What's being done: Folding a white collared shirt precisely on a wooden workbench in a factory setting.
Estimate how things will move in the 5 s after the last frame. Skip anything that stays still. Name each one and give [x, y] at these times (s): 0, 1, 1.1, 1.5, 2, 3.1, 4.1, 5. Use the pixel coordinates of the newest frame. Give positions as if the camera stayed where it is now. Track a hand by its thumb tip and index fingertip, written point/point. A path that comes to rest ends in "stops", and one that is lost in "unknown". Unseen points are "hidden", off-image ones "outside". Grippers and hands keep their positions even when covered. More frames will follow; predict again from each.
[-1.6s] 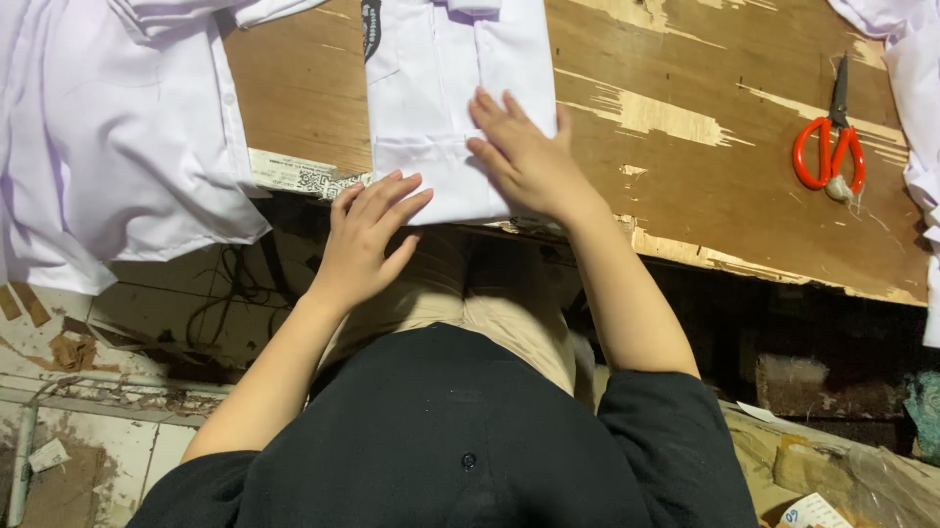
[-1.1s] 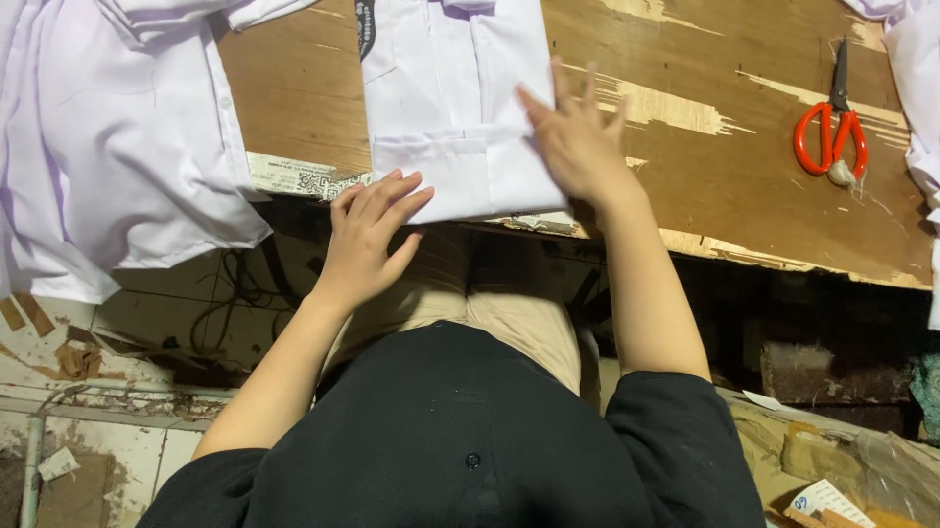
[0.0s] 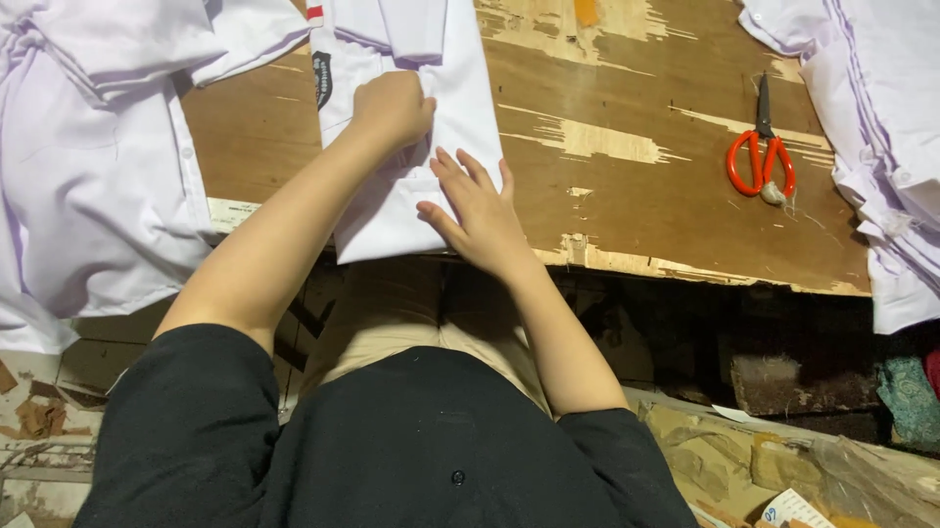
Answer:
white collared shirt with black emblem: [408, 88] [410, 87] [410, 87] [412, 102] [423, 129] [433, 159] [443, 57] [443, 66]
left hand: [428, 97]/[412, 111] [379, 279]/[378, 200] [375, 296]/[374, 222] [357, 268]/[382, 240] [345, 277]/[379, 244] [349, 287]/[369, 275] outside/[356, 16] outside
right hand: [421, 205]/[429, 164] [484, 254]/[480, 210] [494, 252]/[482, 217] [504, 248]/[489, 232] [518, 287]/[503, 236] [523, 279]/[507, 261] [519, 24]/[534, 54] [519, 15]/[514, 52]

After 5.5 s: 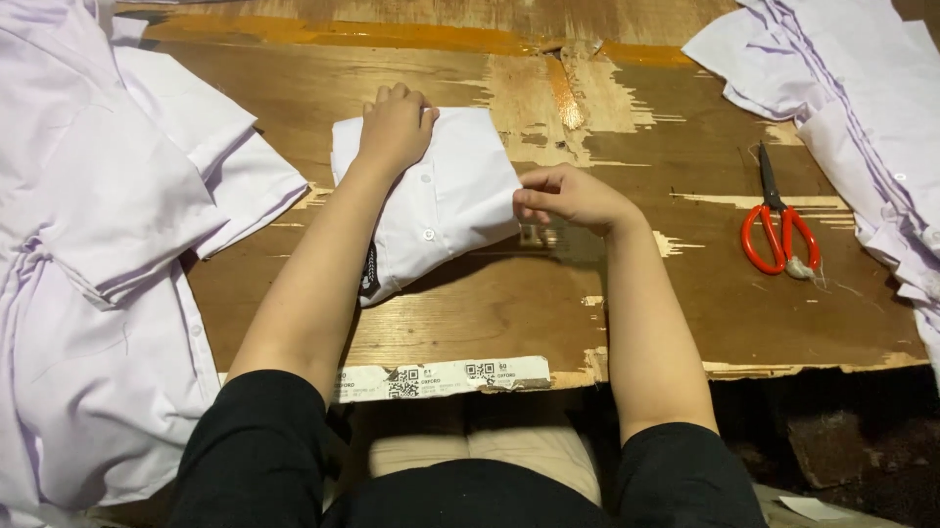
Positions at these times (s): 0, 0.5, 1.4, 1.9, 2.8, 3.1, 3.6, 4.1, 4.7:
white collared shirt with black emblem: [433, 194] [436, 198] [442, 203] [427, 204] [466, 179] [463, 181] [465, 175] [459, 181] [458, 181]
left hand: [433, 108]/[427, 111] [435, 110]/[427, 115] [445, 102]/[432, 101] [458, 135]/[444, 102] [384, 146]/[388, 157] [399, 154]/[370, 122] [436, 193]/[396, 144] [393, 174]/[379, 200] [400, 167]/[382, 192]
right hand: [514, 201]/[517, 216] [518, 259]/[518, 261] [542, 233]/[557, 187] [437, 175]/[461, 131] [541, 165]/[548, 161] [527, 159]/[538, 131] [442, 229]/[449, 180] [389, 272]/[384, 244] [380, 293]/[383, 258]

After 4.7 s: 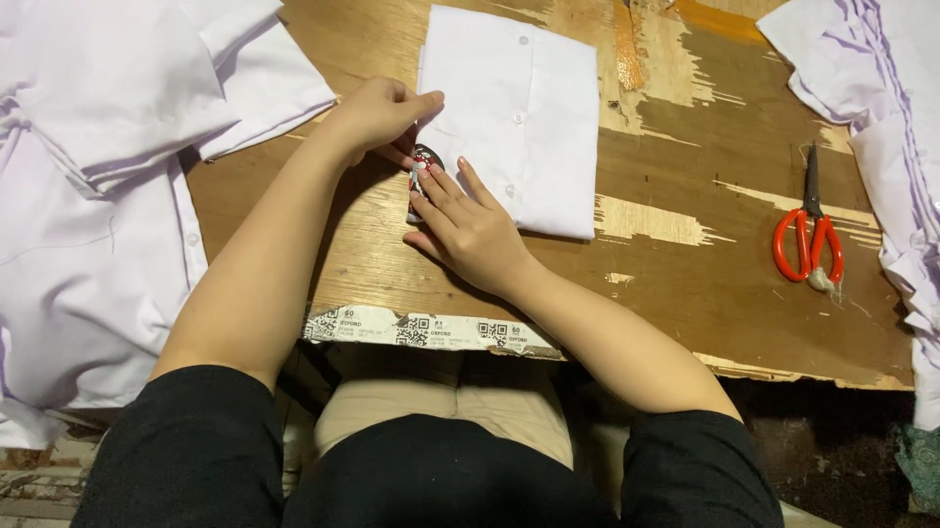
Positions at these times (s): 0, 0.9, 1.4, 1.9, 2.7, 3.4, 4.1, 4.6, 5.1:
white collared shirt with black emblem: [507, 123] [506, 125] [503, 120] [504, 148] [500, 171] [507, 167] stops
left hand: [443, 95]/[417, 121] [427, 96]/[416, 118] [418, 78]/[411, 95] [422, 111]/[417, 119] [430, 86]/[422, 81] [439, 65]/[434, 68] [436, 76]/[438, 38] [434, 100]/[430, 100] [426, 113]/[424, 116]
right hand: [402, 232]/[413, 195] [424, 219]/[408, 204] [626, 94]/[616, 99] [580, 153]/[586, 166] [584, 111]/[589, 117] [596, 109]/[605, 95] [589, 110]/[593, 86] [601, 139]/[595, 140] [592, 165]/[591, 163]

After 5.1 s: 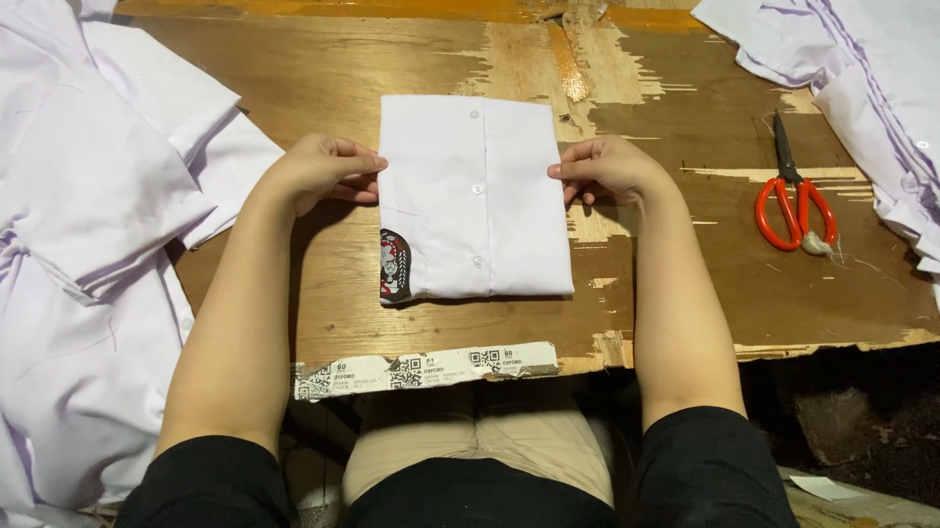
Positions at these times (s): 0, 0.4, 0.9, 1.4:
left hand: [385, 165]/[385, 167] [387, 205]/[379, 212] [391, 240]/[385, 252] [392, 184]/[375, 214]
right hand: [553, 180]/[554, 178] [560, 203]/[558, 205] [562, 232]/[563, 235] [543, 207]/[571, 228]

